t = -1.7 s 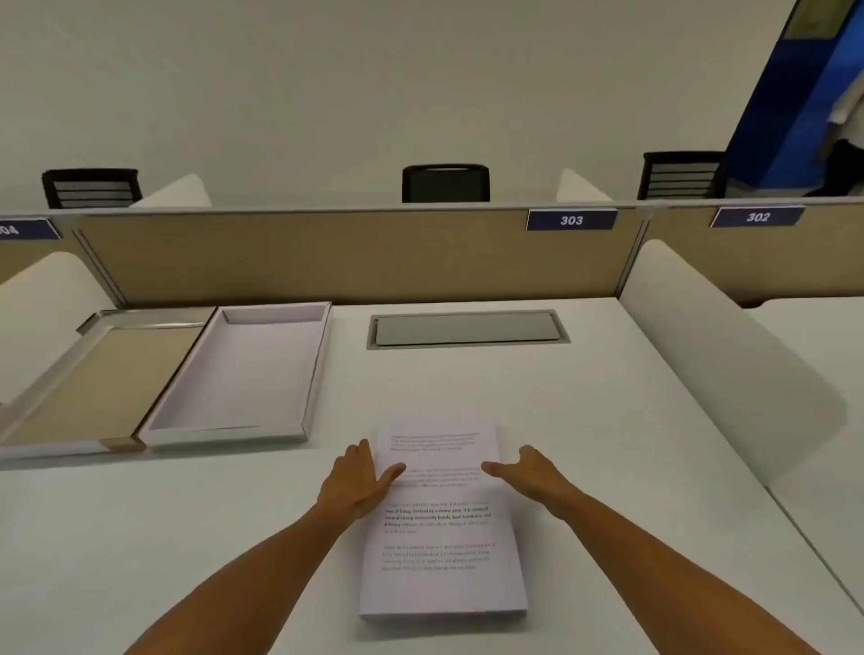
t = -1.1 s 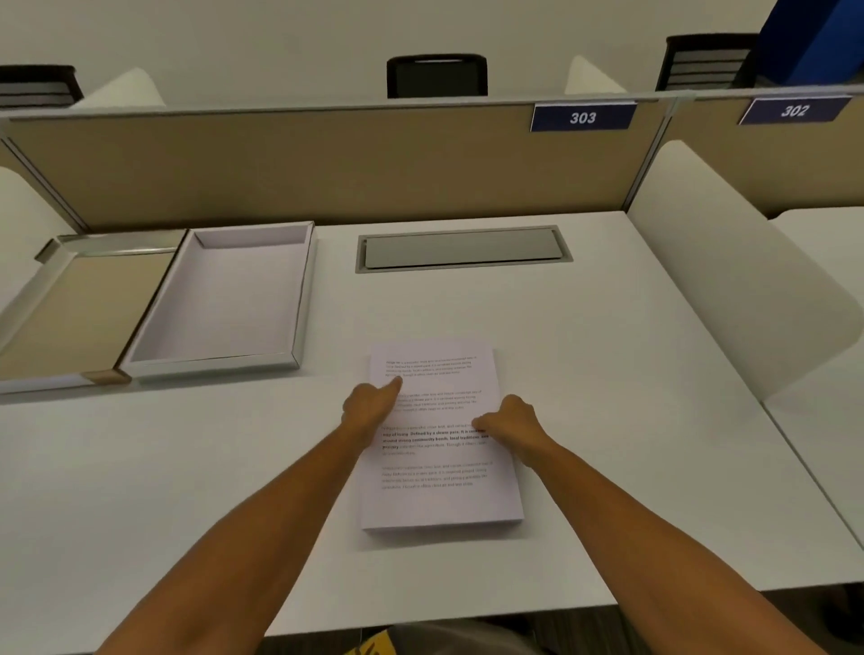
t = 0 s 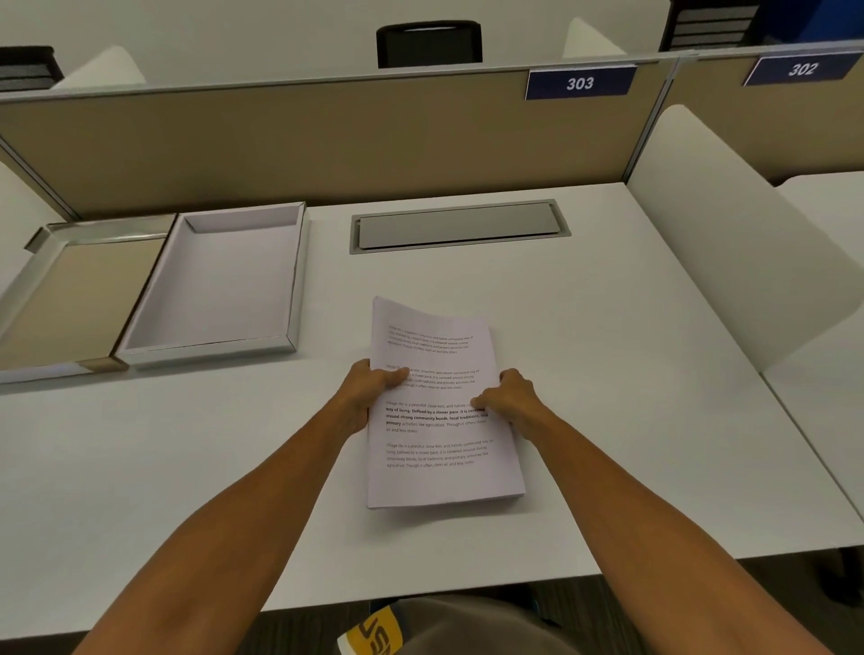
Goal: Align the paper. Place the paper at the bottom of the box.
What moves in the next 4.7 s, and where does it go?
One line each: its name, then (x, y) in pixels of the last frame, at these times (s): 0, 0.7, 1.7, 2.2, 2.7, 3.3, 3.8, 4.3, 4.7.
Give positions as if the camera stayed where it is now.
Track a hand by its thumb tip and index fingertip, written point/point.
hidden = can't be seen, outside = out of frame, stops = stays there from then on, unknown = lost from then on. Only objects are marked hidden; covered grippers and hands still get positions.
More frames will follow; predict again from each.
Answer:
stack of printed white paper: (440, 400) (440, 354) (441, 372) (441, 372) (428, 353) (335, 348) (219, 289) (224, 267) (233, 277)
left hand: (410, 375)/(401, 367) (393, 359)/(372, 324) (394, 381)/(380, 351) (393, 386)/(382, 360) (387, 355)/(373, 345) (256, 321)/(278, 338) (155, 263)/(167, 273) (176, 243)/(181, 252) (182, 258)/(189, 263)
right hand: (472, 403)/(493, 387) (493, 342)/(491, 324) (495, 369)/(500, 335) (498, 376)/(501, 347) (484, 341)/(479, 333) (379, 308)/(376, 317) (263, 260)/(267, 268) (257, 245)/(268, 252) (270, 261)/(272, 265)

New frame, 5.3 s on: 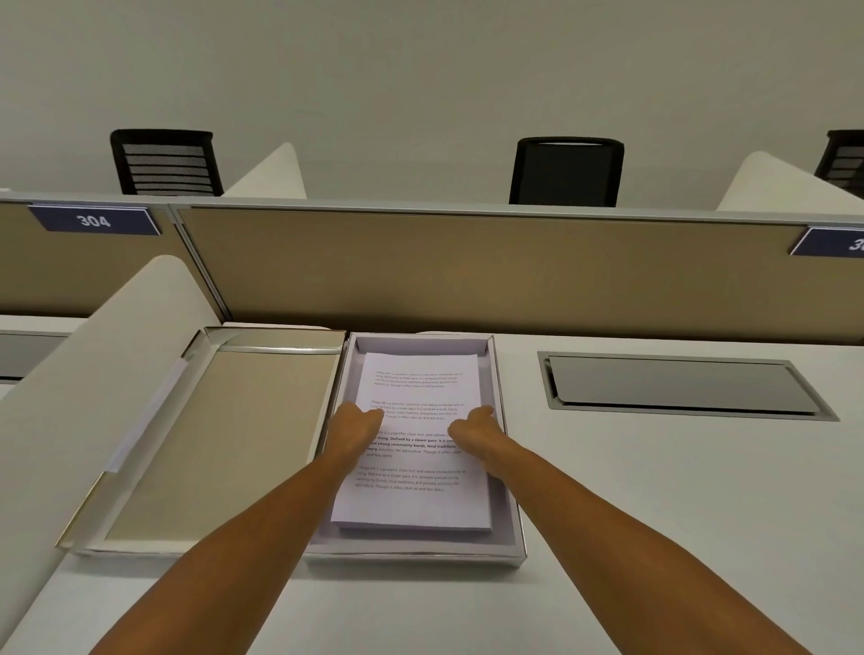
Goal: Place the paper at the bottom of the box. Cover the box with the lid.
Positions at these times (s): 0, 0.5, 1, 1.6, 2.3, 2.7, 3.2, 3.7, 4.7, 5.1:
gold and white box lid: (220, 440) (220, 440) (220, 440) (220, 440) (220, 440) (220, 440) (220, 440) (220, 440) (208, 446) (230, 399)
left hand: (377, 411)/(373, 418) (383, 406)/(381, 416) (388, 415)/(377, 418) (412, 527)/(417, 444) (411, 524)/(431, 456) (412, 525)/(432, 458) (395, 462)/(396, 425) (214, 488)/(173, 467) (179, 531)/(73, 533) (238, 490)/(153, 460)
right hand: (456, 428)/(489, 411) (460, 420)/(465, 417) (465, 419)/(471, 413) (436, 371)/(441, 348) (416, 363)/(429, 362) (413, 366)/(428, 361) (408, 360)/(419, 343) (355, 405)/(352, 373) (301, 396)/(323, 346) (260, 362)/(282, 344)

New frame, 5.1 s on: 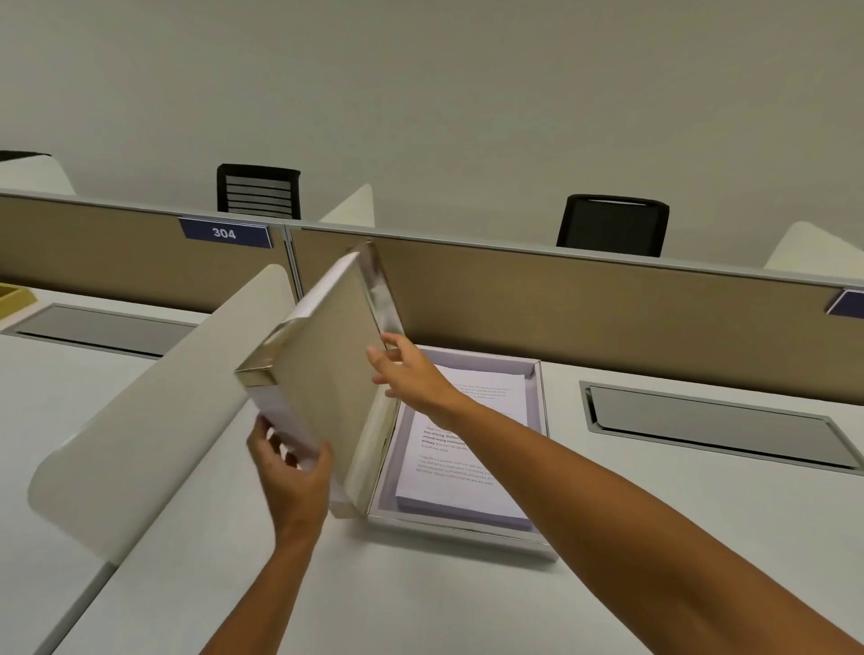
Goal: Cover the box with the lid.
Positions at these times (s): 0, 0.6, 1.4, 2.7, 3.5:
gold and white box lid: (328, 378) (436, 392) (463, 432) (474, 444) (475, 444)
left hand: (336, 446)/(281, 411) (413, 480)/(396, 436) (387, 442)/(380, 436) (451, 447)/(434, 412) (460, 450)/(434, 416)
right hand: (371, 343)/(381, 336) (452, 348)/(467, 354) (538, 425)/(549, 438) (487, 452)/(512, 418) (492, 453)/(512, 422)

